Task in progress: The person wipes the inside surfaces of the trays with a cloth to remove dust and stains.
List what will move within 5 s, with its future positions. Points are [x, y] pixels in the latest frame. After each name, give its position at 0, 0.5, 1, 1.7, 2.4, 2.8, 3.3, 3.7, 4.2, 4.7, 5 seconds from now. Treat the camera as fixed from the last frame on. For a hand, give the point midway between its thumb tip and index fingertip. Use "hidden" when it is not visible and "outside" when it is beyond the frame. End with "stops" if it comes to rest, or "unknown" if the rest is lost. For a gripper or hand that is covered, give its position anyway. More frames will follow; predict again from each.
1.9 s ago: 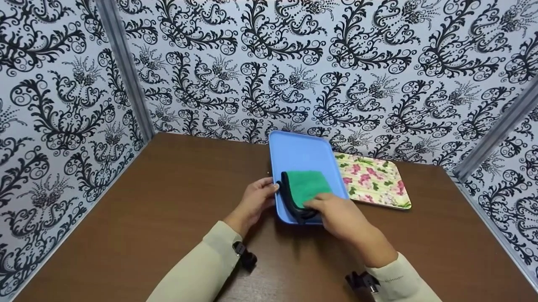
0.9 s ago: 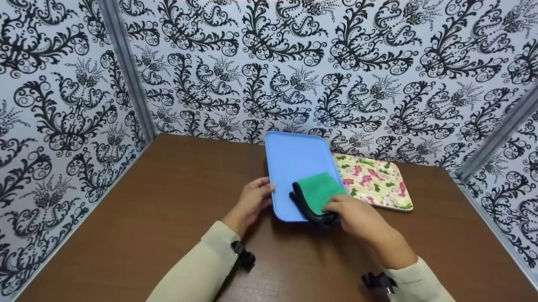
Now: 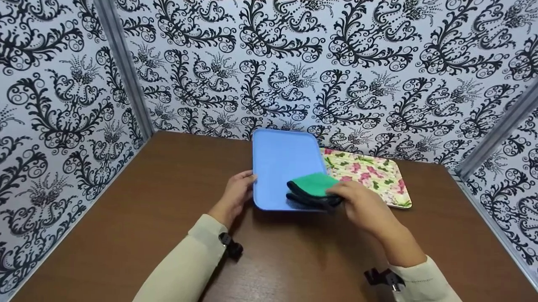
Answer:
blue plastic tray: [290, 168] [263, 166] [243, 165] [231, 168] stops
green cloth with black trim: [314, 189] [327, 185] [321, 195] [319, 197] [320, 198] [319, 199] [322, 197] [339, 180] [361, 178] stops
left hand: [258, 176] [232, 173] [210, 173] [197, 173] [194, 175] [192, 176] [199, 168] [233, 157] [281, 166] [304, 174] [310, 181]
right hand: [337, 197] [347, 185] [339, 186] [338, 187] [338, 188] [337, 188] [341, 187] [361, 175] [380, 168] stops

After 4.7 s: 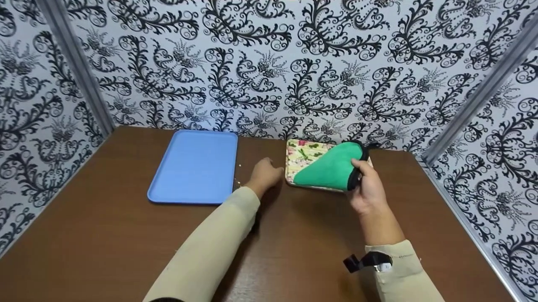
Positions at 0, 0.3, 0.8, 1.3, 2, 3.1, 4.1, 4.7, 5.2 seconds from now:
green cloth with black trim: [334, 168] [335, 167] [336, 168] [336, 168] [336, 168] [333, 165] [335, 159] [302, 174] [296, 181]
floral patterned tray: [330, 165] [330, 165] [331, 165] [330, 166] [322, 168] [300, 168] [290, 173] [287, 171] [286, 170]
left hand: [278, 167] [284, 174] [286, 179] [285, 179] [280, 177] [259, 178] [249, 186] stops
right hand: [353, 160] [354, 160] [355, 159] [355, 159] [352, 159] [351, 158] [344, 159] [312, 181] [305, 201]

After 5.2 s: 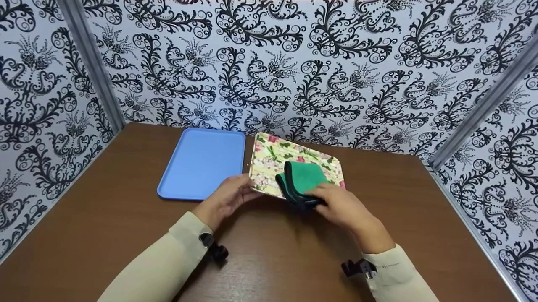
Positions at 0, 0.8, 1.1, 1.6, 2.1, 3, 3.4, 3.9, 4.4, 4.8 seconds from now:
green cloth with black trim: [303, 181] [302, 179] [297, 177] [286, 173] [281, 170] [288, 168] [294, 167] [302, 167] [312, 168] [314, 167]
floral patterned tray: [297, 169] [299, 168] [300, 167] [300, 168] [300, 167] [298, 165] [296, 163] [292, 160] stops
right hand: [312, 201] [302, 200] [295, 198] [282, 193] [276, 189] [291, 188] [296, 187] [307, 186] [314, 186] [317, 184]

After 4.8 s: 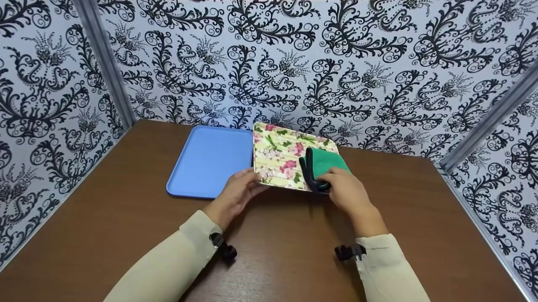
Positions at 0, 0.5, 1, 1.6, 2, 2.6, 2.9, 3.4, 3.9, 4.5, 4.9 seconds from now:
green cloth with black trim: [324, 167] [323, 167] [320, 166] [314, 164] [309, 164] [300, 163] [298, 163] [300, 164] [307, 163] [319, 161] [325, 162]
floral patterned tray: [298, 159] [299, 160] [301, 159] [304, 160] [306, 161] [312, 163] stops
left hand: [262, 176] [263, 177] [266, 177] [268, 181] [270, 180] [276, 182] stops
right hand: [326, 184] [323, 182] [317, 181] [310, 181] [306, 180] [298, 180] [296, 181] [295, 185] [302, 183] [313, 183] [323, 179]

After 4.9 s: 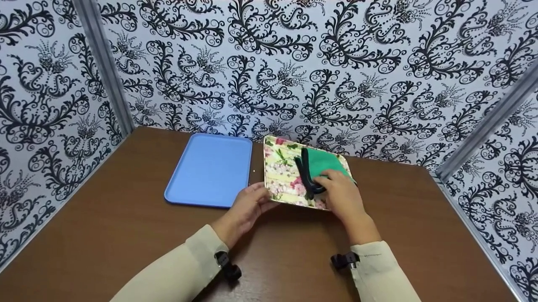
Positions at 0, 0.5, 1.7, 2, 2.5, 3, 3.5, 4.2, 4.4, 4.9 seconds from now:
green cloth with black trim: [323, 169] [330, 169] [320, 168] [313, 166] [303, 164] [294, 161] [292, 160] [314, 162] [319, 163] [334, 166]
right hand: [321, 187] [325, 187] [316, 186] [309, 184] [295, 179] [288, 180] [287, 181] [307, 183] [312, 183] [327, 182]

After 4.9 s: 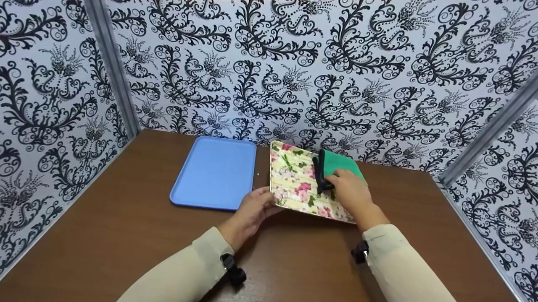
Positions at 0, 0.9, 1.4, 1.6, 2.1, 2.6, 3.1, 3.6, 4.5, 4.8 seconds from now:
green cloth with black trim: [338, 170] [334, 168] [320, 163] [317, 162] [305, 158] [300, 158] [294, 159] [297, 163] [321, 166] [329, 168]
right hand: [330, 185] [328, 182] [313, 179] [309, 177] [301, 173] [295, 173] [288, 179] [295, 186] [317, 186] [327, 183]

